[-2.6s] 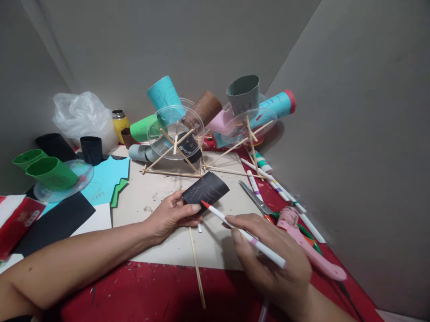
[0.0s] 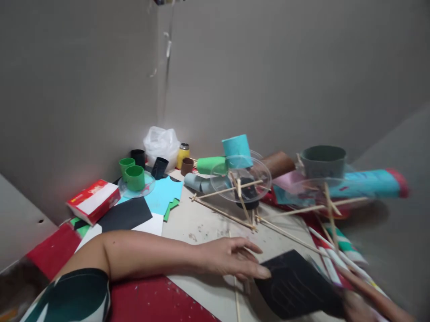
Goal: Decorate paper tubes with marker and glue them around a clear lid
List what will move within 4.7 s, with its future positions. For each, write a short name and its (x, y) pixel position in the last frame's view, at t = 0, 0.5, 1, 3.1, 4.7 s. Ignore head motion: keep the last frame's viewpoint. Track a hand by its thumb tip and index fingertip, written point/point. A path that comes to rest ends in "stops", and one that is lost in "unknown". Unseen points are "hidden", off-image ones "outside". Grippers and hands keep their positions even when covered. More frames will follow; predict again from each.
black paper tube: (296, 286) outside hidden (201, 190) (201, 190)
small yellow bottle: (183, 156) (183, 156) (183, 156) (183, 149) (190, 133)
left hand: (269, 280)/(262, 257) (277, 320)/(293, 290) (250, 279)/(251, 284) (190, 144)/(183, 142) (195, 133)/(191, 122)

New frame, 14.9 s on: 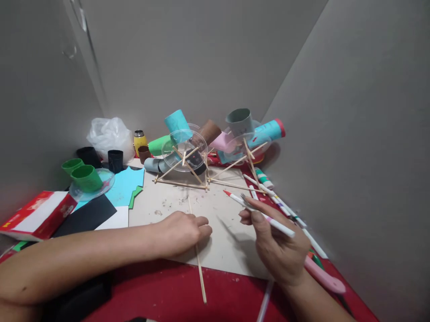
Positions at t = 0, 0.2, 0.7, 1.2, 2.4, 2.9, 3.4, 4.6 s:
white marker with red tip: (259, 214) (253, 216) (266, 214) (274, 225) (281, 238) (271, 238) (259, 232) (288, 184)
left hand: (197, 236)/(201, 237) (199, 240)/(199, 243) (201, 220)/(202, 221) (218, 221)/(207, 219) (210, 223)/(208, 222) (210, 224)/(210, 223) (213, 225)/(214, 225) (199, 201)/(199, 202)
right hand: (248, 213)/(245, 199) (244, 217)/(240, 203) (264, 207)/(250, 204) (281, 217)/(258, 219) (285, 237)/(259, 229) (269, 236)/(253, 230) (253, 227)/(244, 228) (301, 181)/(287, 185)

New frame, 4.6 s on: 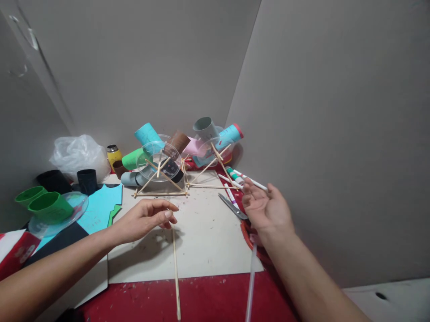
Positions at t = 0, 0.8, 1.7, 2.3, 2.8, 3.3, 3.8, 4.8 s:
black paper tube: (69, 317) (69, 317) outside (173, 246) (170, 254) (173, 245) (177, 231) (176, 248)
left hand: (176, 214)/(178, 214) (179, 204)/(180, 205) (147, 216)/(149, 215) (150, 228)/(152, 210) (151, 224)/(153, 213) (145, 230)/(154, 213) (135, 219)/(147, 209) (136, 218)/(145, 211)
right hand: (261, 178)/(252, 183) outside/(88, 319) outside/(93, 293) (179, 236)/(174, 217) (176, 243)/(172, 222) (181, 233)/(175, 217) (185, 222)/(180, 204) (186, 233)/(178, 215)

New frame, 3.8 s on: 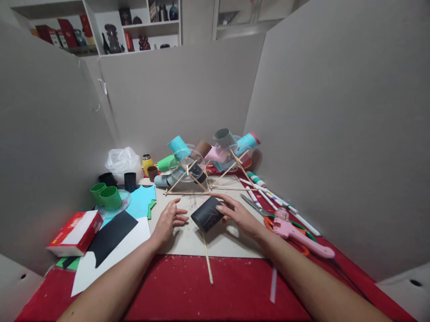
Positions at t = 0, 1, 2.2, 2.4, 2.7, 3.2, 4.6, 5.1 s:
black paper tube: (208, 215) (208, 225) (209, 220) (209, 227) (208, 230) (207, 230) (190, 210) (190, 209)
left hand: (176, 202)/(180, 200) (175, 202)/(179, 202) (180, 201)/(184, 204) (181, 202)/(186, 205) (190, 210)/(195, 212) (199, 229)/(205, 223) (186, 210)/(188, 210) (186, 210)/(189, 210)
right hand: (214, 206)/(208, 196) (216, 213)/(207, 204) (218, 209)/(209, 200) (215, 214)/(206, 205) (214, 220)/(205, 207) (213, 220)/(205, 207) (215, 216)/(209, 206) (283, 215)/(277, 207)

